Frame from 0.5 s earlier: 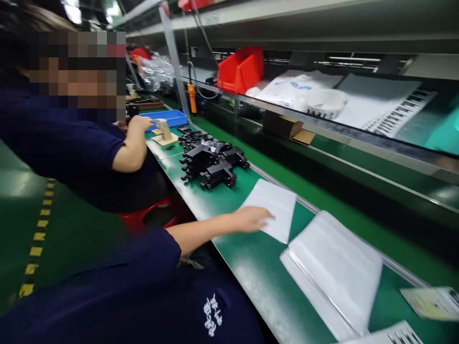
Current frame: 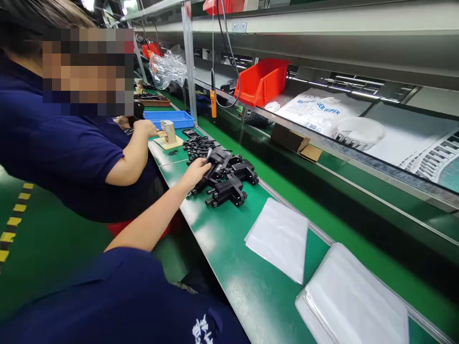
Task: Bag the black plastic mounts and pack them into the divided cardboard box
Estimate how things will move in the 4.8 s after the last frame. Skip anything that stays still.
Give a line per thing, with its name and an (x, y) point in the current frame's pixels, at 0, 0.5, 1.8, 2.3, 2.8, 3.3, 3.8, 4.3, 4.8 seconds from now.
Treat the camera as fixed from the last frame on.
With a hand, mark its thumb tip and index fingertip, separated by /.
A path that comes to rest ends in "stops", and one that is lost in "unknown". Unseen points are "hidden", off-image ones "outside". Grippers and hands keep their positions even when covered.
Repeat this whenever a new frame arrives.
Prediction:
black plastic mount: (214, 162) (261, 249) (284, 286) (278, 286) (268, 286) (278, 269) (283, 268) (274, 249) (283, 286)
left hand: (217, 164)/(214, 165) (258, 255)/(267, 247) (266, 280)/(286, 280) (265, 283)/(276, 261) (257, 298)/(270, 265) (272, 242)/(272, 243) (276, 244)/(276, 240) (264, 221)/(269, 232) (285, 255)/(289, 253)

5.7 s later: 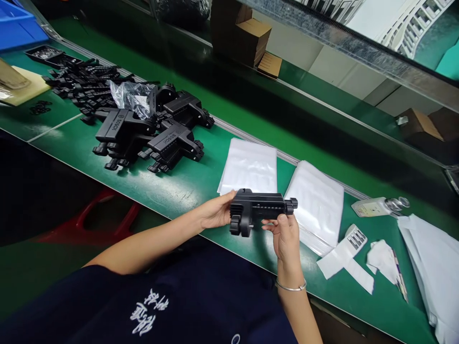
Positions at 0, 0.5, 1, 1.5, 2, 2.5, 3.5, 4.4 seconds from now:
black plastic mount: (257, 208) (247, 210) (255, 201) (249, 200) (249, 200) (249, 200) (247, 214) (244, 213)
white strip of labels: (344, 250) (344, 250) (342, 251) (338, 256) (329, 254) (325, 255) (347, 257) (347, 257)
small black and white label: hidden hidden hidden hidden (351, 263) (392, 244) (255, 215) (252, 217)
left hand: (241, 189)/(249, 195) (249, 187)/(254, 191) (263, 192)/(261, 178) (352, 263)/(354, 250) (354, 266)/(349, 258) (327, 271)/(344, 262) (243, 205)/(248, 192) (242, 208)/(249, 197)
right hand: (278, 213)/(275, 210) (262, 227)/(270, 207) (365, 249)/(360, 256) (362, 272)/(349, 276) (349, 275)/(350, 272) (364, 259)/(386, 250) (259, 209)/(261, 218) (255, 210)/(257, 217)

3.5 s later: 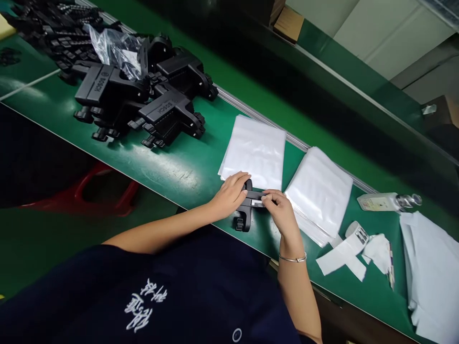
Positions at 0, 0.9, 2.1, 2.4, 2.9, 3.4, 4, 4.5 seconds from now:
black plastic mount: (250, 201) (247, 200) (255, 204) (256, 209) (259, 207) (269, 209) (313, 213) (297, 199)
small black and white label: (258, 202) (254, 203) (256, 205) (258, 207) (262, 209) (266, 211) (311, 208) hidden
left hand: (245, 190)/(252, 177) (245, 194)/(253, 183) (245, 207)/(246, 214) (250, 209)/(240, 216) (248, 209)/(240, 213) (242, 173)/(249, 169) (244, 187)/(250, 185) (238, 191)/(247, 189)
right hand: (263, 197)/(264, 205) (258, 196)/(260, 204) (265, 211)/(266, 194) (265, 211)/(266, 195) (265, 212)/(266, 194) (276, 227)/(288, 210) (320, 232)/(332, 215) (314, 210)/(297, 202)

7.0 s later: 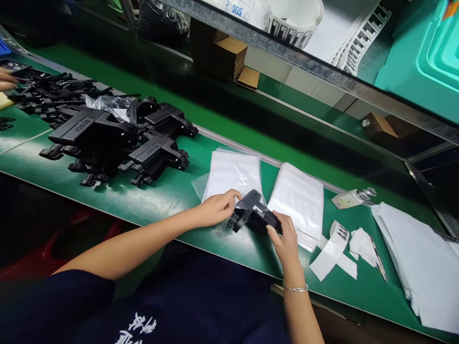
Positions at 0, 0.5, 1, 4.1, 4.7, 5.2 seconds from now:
black plastic mount: (255, 213) (245, 203) (259, 262) hidden hidden hidden
clear plastic bag: (228, 189) (266, 217) (298, 297) hidden hidden hidden
black plastic mount: (90, 129) (90, 129) (90, 129) (222, 185) (240, 217) (245, 217)
left hand: (230, 208)/(240, 201) (278, 260)/(298, 255) (251, 266)/(265, 248) (227, 191)/(233, 181) (236, 215)/(233, 201) (238, 211)/(239, 196)
right hand: (268, 226)/(271, 213) (254, 221)/(253, 215) (275, 261)/(279, 237) (253, 233)/(262, 202) (279, 218)/(263, 220) (274, 230)/(273, 216)

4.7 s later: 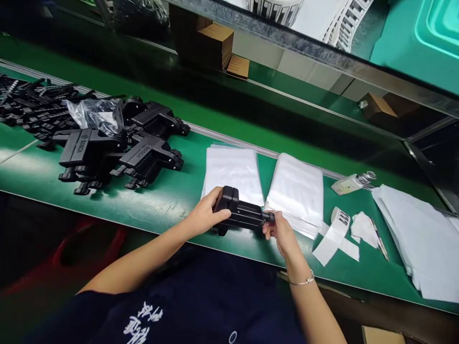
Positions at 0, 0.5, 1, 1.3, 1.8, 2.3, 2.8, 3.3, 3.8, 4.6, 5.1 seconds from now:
black plastic mount: (239, 212) (242, 212) (242, 214) (239, 217) (238, 214) (238, 209) (242, 202) (238, 200) (238, 200) (251, 204) (252, 216)
left hand: (234, 211)/(231, 197) (235, 207)/(236, 191) (235, 226)/(239, 192) (228, 231)/(236, 202) (232, 224)/(229, 196) (230, 210)/(223, 188) (232, 190)/(232, 181) (229, 190)/(230, 181) (228, 190)/(227, 179) (244, 208)/(247, 176) (250, 192)/(254, 182)
right hand: (278, 210)/(262, 212) (274, 222)/(272, 208) (276, 219)/(280, 209) (279, 223)/(280, 218) (268, 210)/(260, 216) (271, 214)/(267, 207) (272, 205)/(266, 207) (267, 204)/(264, 199) (266, 201)/(261, 199) (273, 200)/(268, 196) (268, 206)/(256, 204)

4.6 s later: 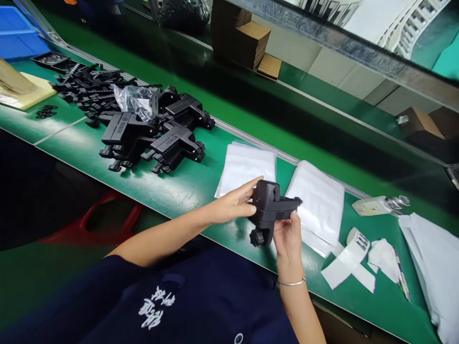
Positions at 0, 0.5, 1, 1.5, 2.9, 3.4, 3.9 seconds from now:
black plastic mount: (270, 208) (268, 221) (267, 212) (248, 213) (267, 214) (267, 214) (246, 201)
white strip of labels: (347, 258) (347, 258) (347, 258) (347, 258) (334, 253) (348, 258) (341, 258)
small black and white label: hidden hidden hidden hidden (352, 256) (402, 254) (382, 241)
left hand: (262, 211)/(268, 179) (270, 197)/(274, 186) (248, 204)/(258, 189) (249, 188)/(259, 194) (351, 260)/(352, 255) (348, 278)/(358, 282) (246, 186)/(250, 177)
right hand: (290, 208)/(285, 203) (283, 213)/(270, 208) (300, 223)/(290, 210) (260, 225)/(271, 217) (364, 269)/(360, 259) (383, 287)/(391, 261) (362, 244)/(378, 243)

